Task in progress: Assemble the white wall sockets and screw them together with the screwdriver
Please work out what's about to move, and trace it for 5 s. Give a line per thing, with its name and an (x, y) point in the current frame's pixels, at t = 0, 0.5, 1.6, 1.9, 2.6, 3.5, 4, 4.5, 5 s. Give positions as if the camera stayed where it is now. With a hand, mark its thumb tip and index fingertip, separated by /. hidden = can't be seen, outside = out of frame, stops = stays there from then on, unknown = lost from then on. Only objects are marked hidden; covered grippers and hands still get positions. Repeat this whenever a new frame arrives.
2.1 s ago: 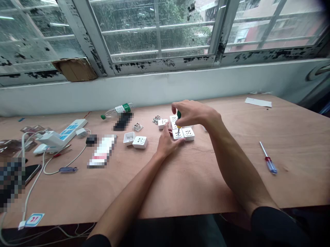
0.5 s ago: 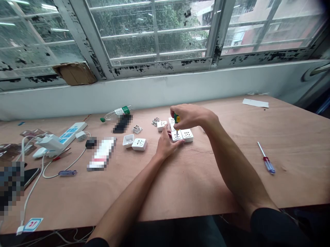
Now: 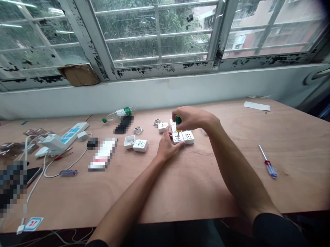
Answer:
right hand: (180, 129)/(178, 126) (180, 129)/(175, 122) (179, 124)/(177, 121) (180, 129)/(180, 123) (177, 122)/(179, 118) (176, 123)/(179, 120) (179, 128)/(177, 120) (175, 120)/(180, 120) (178, 127)/(179, 122)

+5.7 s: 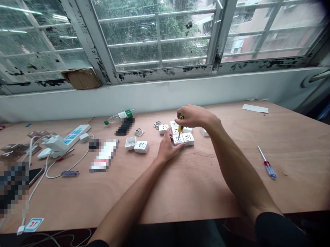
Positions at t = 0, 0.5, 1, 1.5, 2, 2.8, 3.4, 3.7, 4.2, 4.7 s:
green and yellow screwdriver: (181, 124) (194, 126) (195, 136) (192, 139) (190, 141) (192, 138) (195, 138) (191, 136) stops
white wall socket: (178, 139) (177, 139) (175, 138) (173, 137) (171, 137) (171, 136) (172, 136) (172, 137) hidden hidden
white wall socket: (188, 139) (188, 139) (187, 139) (182, 137) (180, 137) (181, 135) (181, 136) (181, 135) (179, 135) hidden
white wall socket: (205, 132) (205, 132) (205, 132) (205, 132) (205, 132) (213, 128) (208, 130) (201, 131) (199, 132) (204, 129)
left hand: (184, 144)/(172, 128) (183, 143)/(172, 127) (182, 140)/(172, 127) (181, 142)/(174, 128) (178, 141)/(174, 127) (179, 139)/(177, 130) (179, 138)/(178, 131) (179, 139)/(179, 134) (180, 139)/(179, 133) (182, 132)/(181, 129)
right hand: (178, 121)/(181, 123) (194, 124)/(195, 124) (195, 138)/(196, 137) (191, 142)/(191, 138) (189, 142)/(187, 136) (188, 140)/(190, 132) (188, 139)/(189, 135) (185, 143)/(185, 139) (183, 148)/(181, 142) (186, 141)/(186, 140)

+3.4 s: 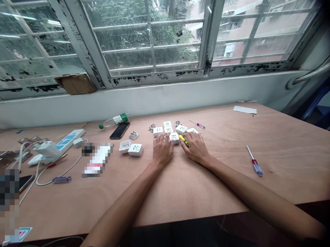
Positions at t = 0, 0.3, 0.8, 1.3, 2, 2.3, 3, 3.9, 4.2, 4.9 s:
green and yellow screwdriver: (183, 140) (180, 138) (177, 140) (179, 139) (178, 146) stops
white wall socket: (164, 139) (165, 139) hidden hidden (156, 142) stops
white wall socket: (174, 138) (174, 137) (172, 138) hidden hidden hidden hidden (163, 139) stops
white wall socket: (192, 132) (186, 133) (182, 134) (188, 132) (186, 132) (187, 130) (190, 130) (190, 134) stops
white wall socket: (181, 129) (179, 128) (177, 129) (178, 129) (175, 132) hidden hidden (171, 128) stops
socket inner mechanism: (178, 123) (178, 123) (178, 123) (178, 123) (178, 123) (179, 124) hidden (182, 135) stops
left hand: (172, 141)/(171, 134) (172, 141)/(172, 136) (173, 142)/(173, 135) (175, 135)/(174, 131) (175, 134)/(175, 124) (177, 127)/(178, 121) (179, 127)/(180, 118) (185, 134)/(178, 131) (179, 138)/(178, 129) (184, 137)/(178, 130)
right hand: (181, 141)/(182, 137) (178, 145)/(179, 141) (175, 150)/(173, 144) (178, 143)/(179, 142) (181, 141)/(180, 140) (182, 139)/(181, 139) (188, 138)/(184, 136) (191, 140)/(187, 133) (190, 140)/(188, 133) (191, 139)/(190, 133)

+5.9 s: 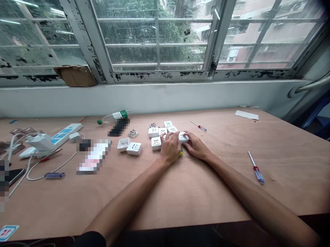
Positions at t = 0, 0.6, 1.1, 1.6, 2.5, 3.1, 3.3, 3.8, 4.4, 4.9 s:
right hand: (185, 143)/(182, 136) (185, 144)/(181, 136) (185, 143)/(182, 136) (190, 134)/(186, 131) (187, 132)/(182, 129) (183, 136)/(180, 133) (183, 136)/(180, 134) stops

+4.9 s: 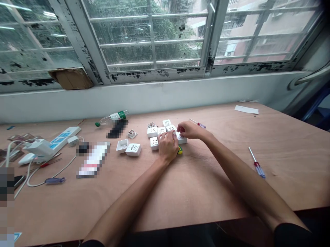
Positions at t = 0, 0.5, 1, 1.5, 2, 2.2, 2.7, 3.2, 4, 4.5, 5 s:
green and yellow screwdriver: (179, 150) (179, 150) (179, 150) (179, 150) (179, 150) (179, 150) (179, 150) (175, 146) (181, 117) (186, 118) (186, 118)
left hand: (175, 136)/(176, 131) (174, 137)/(176, 130) (173, 138)/(176, 131) (172, 139)/(176, 132) (172, 139)/(175, 131) (171, 140)/(175, 131) (169, 141)/(172, 131) (166, 141)/(167, 128) (176, 139)/(177, 129) (177, 141)/(180, 130) (177, 141)/(180, 130)
right hand: (184, 135)/(179, 135) (183, 135)/(179, 135) (185, 135)/(182, 136) (184, 134)/(182, 134) (184, 136)/(181, 134) (185, 136)/(180, 134) (187, 135)/(182, 135) (178, 151)/(177, 147) (182, 115)/(183, 107) (184, 116)/(186, 109) (184, 117)/(185, 110)

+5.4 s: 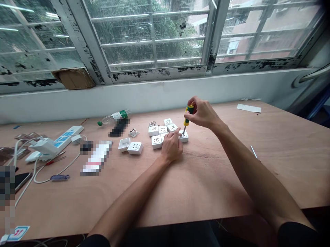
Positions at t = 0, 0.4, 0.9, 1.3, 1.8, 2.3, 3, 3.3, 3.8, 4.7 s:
green and yellow screwdriver: (188, 117) (188, 117) (188, 117) (188, 116) (188, 116) (187, 117) (185, 120) (182, 120) stops
right hand: (186, 114)/(187, 107) (186, 114)/(188, 107) (186, 115)/(188, 108) (187, 113)/(188, 106) (187, 110)/(188, 106) (186, 116)/(185, 109) (183, 121)/(182, 116) (181, 121)/(179, 117) (179, 121)/(178, 116) (178, 121)/(176, 116)

